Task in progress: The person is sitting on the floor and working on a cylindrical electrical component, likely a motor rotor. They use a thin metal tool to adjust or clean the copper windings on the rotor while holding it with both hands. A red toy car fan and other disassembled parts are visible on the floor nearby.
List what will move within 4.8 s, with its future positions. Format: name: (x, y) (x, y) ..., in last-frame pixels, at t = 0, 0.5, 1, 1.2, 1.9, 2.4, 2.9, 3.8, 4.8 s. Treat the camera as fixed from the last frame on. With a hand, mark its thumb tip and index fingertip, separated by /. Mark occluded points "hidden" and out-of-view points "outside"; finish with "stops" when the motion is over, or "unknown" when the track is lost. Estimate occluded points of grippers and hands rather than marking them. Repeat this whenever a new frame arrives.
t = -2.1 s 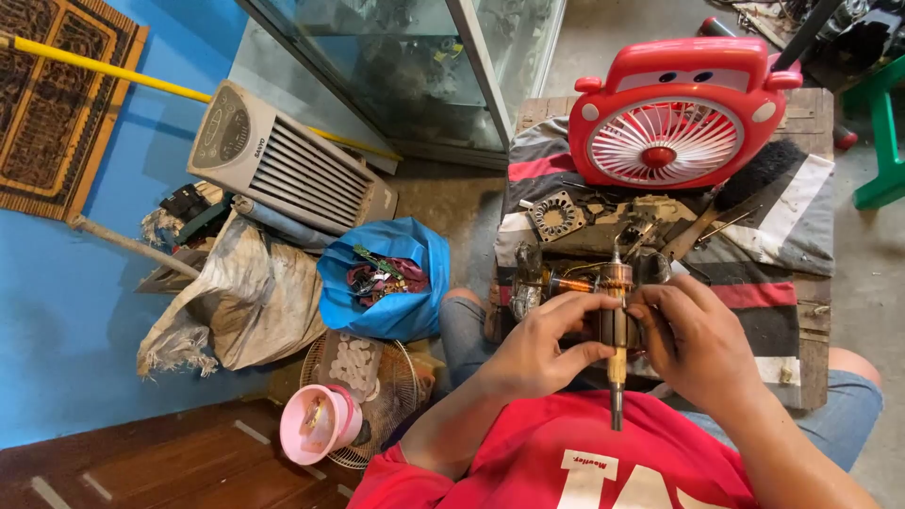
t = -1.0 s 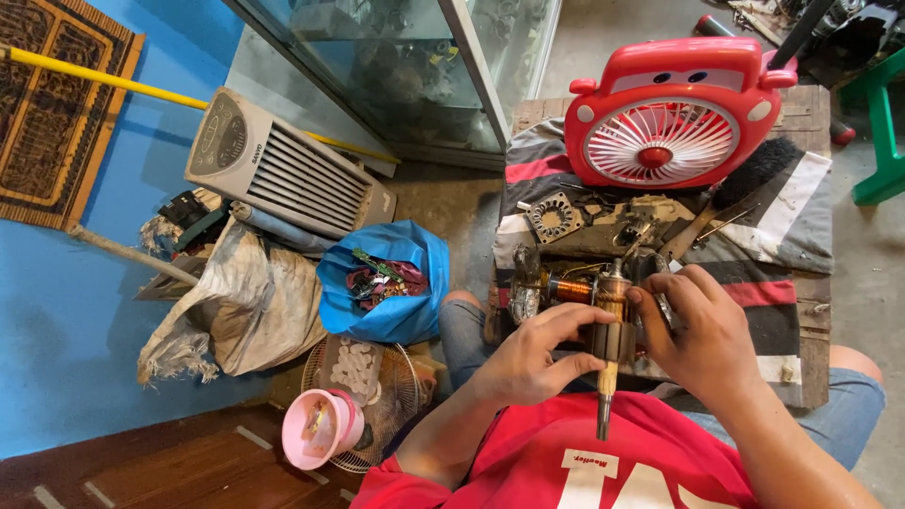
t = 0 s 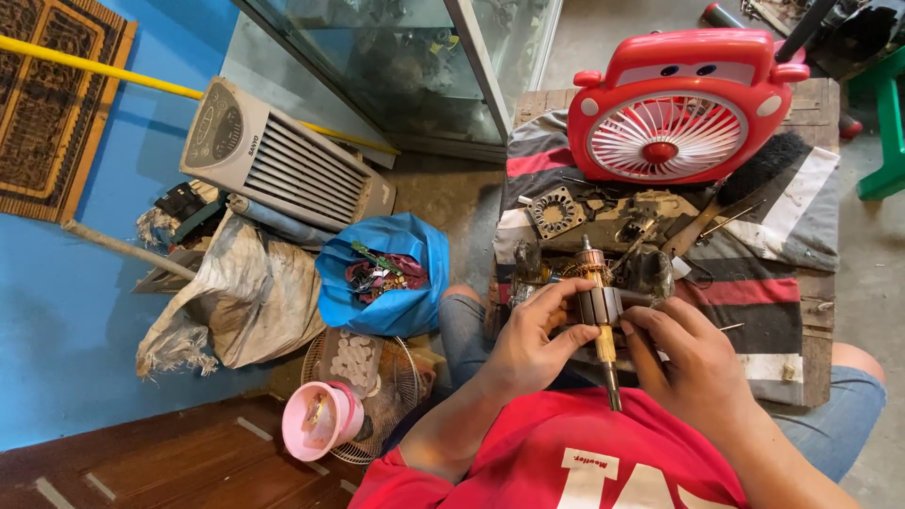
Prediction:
motor rotor with copper windings: (600, 307) (599, 303) (615, 322) (617, 327) (620, 345) (617, 340) (608, 326) (601, 309) (616, 330)
left hand: (596, 325)/(595, 287) (597, 323)/(592, 279) (613, 345)/(618, 297) (615, 350)/(619, 302) (610, 370)/(623, 324) (607, 363)/(619, 319) (598, 348)/(604, 304) (595, 327)/(595, 287) (611, 353)/(617, 308)
right hand: (629, 326)/(628, 315) (621, 338)/(615, 328) (639, 328)/(634, 322) (640, 321)/(632, 309) (658, 286)/(659, 281) (658, 287)/(658, 287) (647, 298)/(645, 293) (634, 337)/(632, 324) (644, 320)/(634, 307)

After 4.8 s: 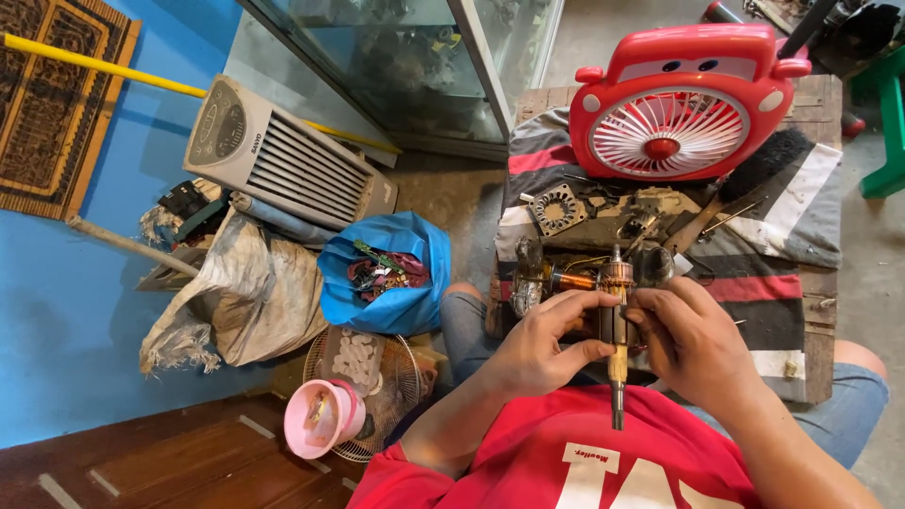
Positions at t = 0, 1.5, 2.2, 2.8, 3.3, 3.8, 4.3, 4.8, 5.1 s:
motor rotor with copper windings: (617, 324) (612, 329) (605, 306) (616, 322) (616, 324) (613, 332) (609, 336) (604, 328) (602, 325)
left hand: (612, 346)/(617, 302) (606, 348)/(615, 308) (604, 323)/(601, 284) (617, 342)/(619, 298) (614, 344)/(619, 299) (608, 352)/(613, 306) (603, 361)/(612, 316) (597, 347)/(603, 304) (595, 345)/(599, 304)
right hand: (644, 314)/(635, 302) (643, 307)/(640, 291) (639, 332)/(638, 328) (635, 330)/(634, 326) (638, 318)/(636, 322) (630, 305)/(639, 296) (633, 289)/(637, 281) (632, 289)/(639, 290) (635, 307)/(627, 290)

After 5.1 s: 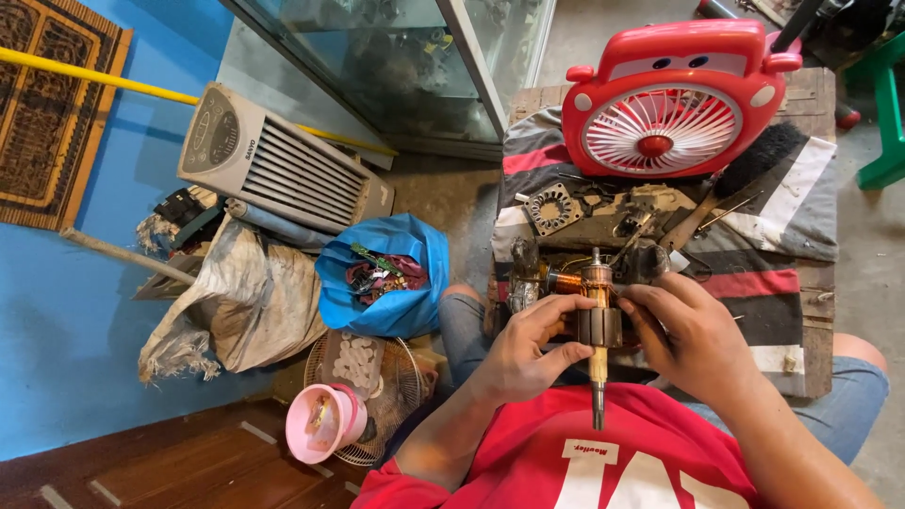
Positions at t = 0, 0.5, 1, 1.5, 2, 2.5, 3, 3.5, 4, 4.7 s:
motor rotor with copper windings: (598, 327) (595, 320) (594, 312) (594, 315) (587, 305) (590, 304) (610, 328) (607, 333) (598, 322) (598, 310)
left hand: (591, 347)/(594, 305) (590, 339)/(591, 298) (590, 332)/(586, 292) (589, 336)/(588, 292) (582, 326)/(578, 285) (584, 323)/(580, 283) (607, 352)/(612, 303) (600, 360)/(606, 315) (597, 346)/(597, 302) (596, 330)/(591, 289)
right hand: (631, 308)/(622, 291) (630, 325)/(621, 304) (624, 337)/(623, 320) (627, 338)/(617, 330) (626, 342)/(624, 332) (623, 347)/(618, 341) (628, 328)/(622, 326) (631, 305)/(628, 305) (636, 316)/(633, 309) (627, 341)/(625, 337)

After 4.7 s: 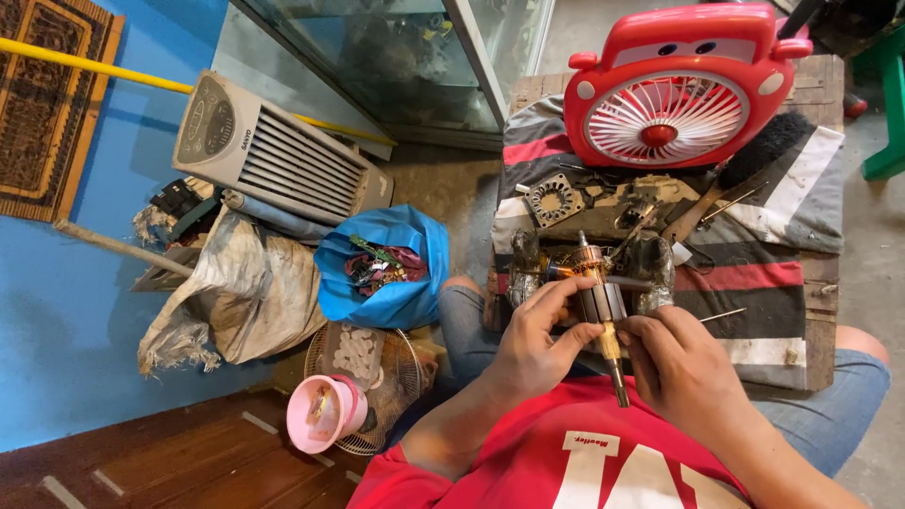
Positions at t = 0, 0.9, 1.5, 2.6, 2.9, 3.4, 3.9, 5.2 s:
motor rotor with copper windings: (601, 304) (615, 330) (604, 320) (609, 314) (609, 320) (612, 331) (603, 322) (612, 318)
left hand: (598, 324)/(594, 282) (611, 357)/(614, 309) (601, 344)/(601, 299) (610, 334)/(608, 291) (610, 344)/(612, 297) (610, 357)/(613, 309) (601, 347)/(604, 300) (613, 342)/(612, 291)
right hand: (630, 336)/(628, 331) (638, 316)/(632, 308) (640, 308)/(636, 309) (626, 338)/(625, 339) (636, 339)/(631, 334) (640, 316)/(634, 314) (642, 308)/(638, 309) (640, 322)/(637, 325)

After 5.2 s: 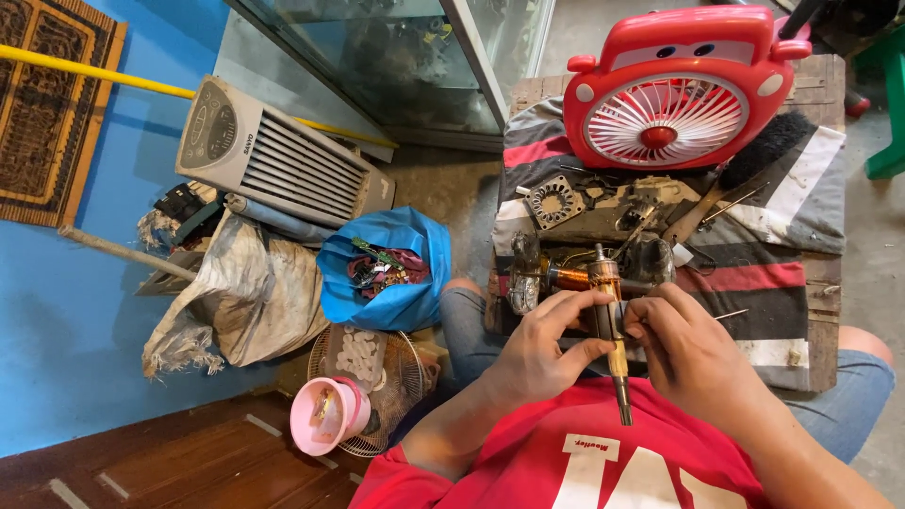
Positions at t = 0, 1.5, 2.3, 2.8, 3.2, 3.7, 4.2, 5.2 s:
left hand: (612, 346)/(611, 295) (601, 332)/(596, 289) (613, 365)/(618, 319) (607, 345)/(608, 299) (601, 328)/(596, 287) (616, 346)/(615, 299) (605, 359)/(612, 314) (595, 334)/(597, 293)

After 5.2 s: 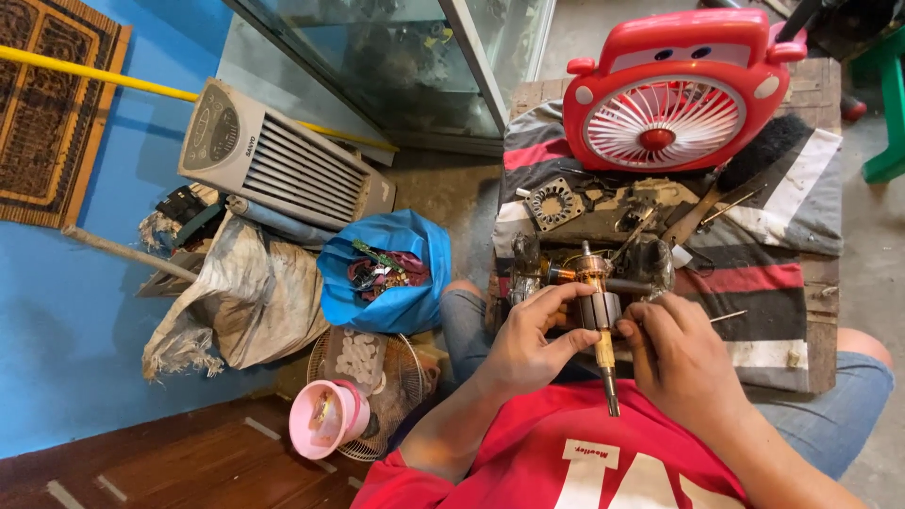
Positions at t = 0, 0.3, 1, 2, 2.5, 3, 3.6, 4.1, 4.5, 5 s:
motor rotor with copper windings: (600, 312) (595, 307) (615, 338) (580, 306) (587, 303) (591, 297) (595, 295) (605, 308) (617, 326) (618, 331)
left hand: (595, 333)/(596, 292) (594, 327)/(591, 288) (608, 363)/(616, 317) (575, 324)/(576, 284) (581, 326)/(579, 285) (588, 317)/(581, 277) (600, 319)/(586, 276) (606, 333)/(603, 283) (615, 352)/(621, 308) (614, 362)/(620, 314)
right hand: (631, 325)/(631, 321) (613, 344)/(613, 342) (640, 309)/(641, 311) (657, 308)/(662, 313) (704, 330)/(740, 230) (623, 314)/(619, 295) (631, 322)/(628, 315) (633, 331)/(624, 322) (644, 311)/(637, 305) (650, 302)/(651, 296)

